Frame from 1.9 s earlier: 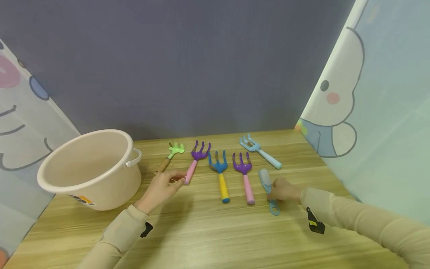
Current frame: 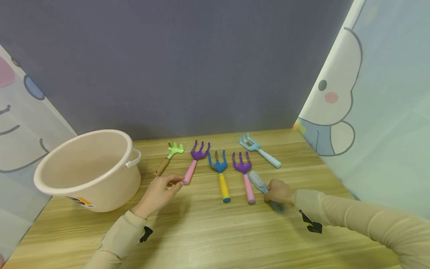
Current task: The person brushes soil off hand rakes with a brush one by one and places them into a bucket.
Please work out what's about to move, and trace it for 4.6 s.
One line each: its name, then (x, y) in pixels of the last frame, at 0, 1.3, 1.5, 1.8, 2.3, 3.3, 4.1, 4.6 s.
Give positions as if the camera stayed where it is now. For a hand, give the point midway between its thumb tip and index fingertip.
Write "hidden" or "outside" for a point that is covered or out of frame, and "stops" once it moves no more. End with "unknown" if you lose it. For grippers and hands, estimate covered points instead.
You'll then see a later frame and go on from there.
light blue scrub brush: (266, 191) (267, 187) (267, 187) (267, 187) (269, 186) (272, 183) (268, 181) (267, 181)
left hand: (181, 184) (179, 188) (179, 189) (179, 189) (179, 191) (170, 173) (161, 163) (162, 167)
right hand: (271, 201) (265, 197) (265, 197) (266, 196) (268, 189) stops

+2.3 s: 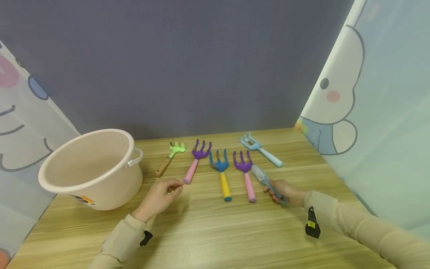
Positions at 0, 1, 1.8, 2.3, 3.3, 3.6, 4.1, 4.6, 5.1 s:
light blue scrub brush: (269, 185) (272, 182) (268, 180) (267, 180) (265, 178) stops
green rake with wooden handle: (170, 158) (170, 158) (170, 158) (170, 157) (170, 157) (170, 157) (172, 157) (175, 153) (184, 155)
left hand: (180, 190) (171, 172) (163, 162) (163, 166) (166, 164) (164, 165) (165, 165) (168, 161) (176, 165)

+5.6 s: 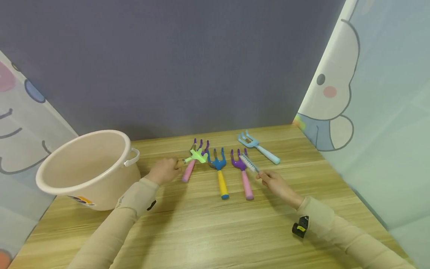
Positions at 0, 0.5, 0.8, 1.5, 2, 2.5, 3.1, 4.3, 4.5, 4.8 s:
light blue scrub brush: (258, 173) (255, 171) (252, 169) (243, 167) (234, 165) (232, 168) (236, 165) (234, 168) (235, 165) (235, 164)
green rake with wooden handle: (186, 161) (191, 165) (193, 169) (203, 173) (206, 173) (208, 175) stops
left hand: (176, 171) (183, 173) (186, 178) (197, 182) (200, 181) stops
right hand: (260, 177) (256, 174) (255, 173) (244, 173) (234, 166) (229, 168) (234, 165) stops

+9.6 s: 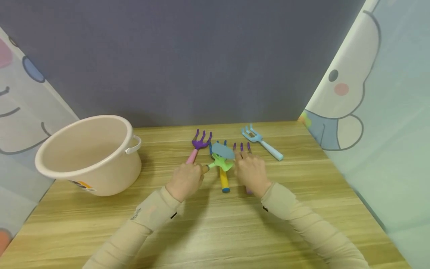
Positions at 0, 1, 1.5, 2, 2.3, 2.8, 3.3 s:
light blue scrub brush: (237, 158) (231, 160) (232, 154) (232, 153) (239, 146) (238, 147) (242, 144)
green rake with wooden handle: (208, 167) (211, 164) (212, 161) (213, 162) (208, 166) (206, 165) (200, 161)
left hand: (198, 176) (202, 174) (204, 172) (205, 172) (202, 176) (200, 173) (195, 163)
right hand: (236, 156) (228, 158) (234, 151) (234, 150) (236, 146) (236, 148) (242, 146)

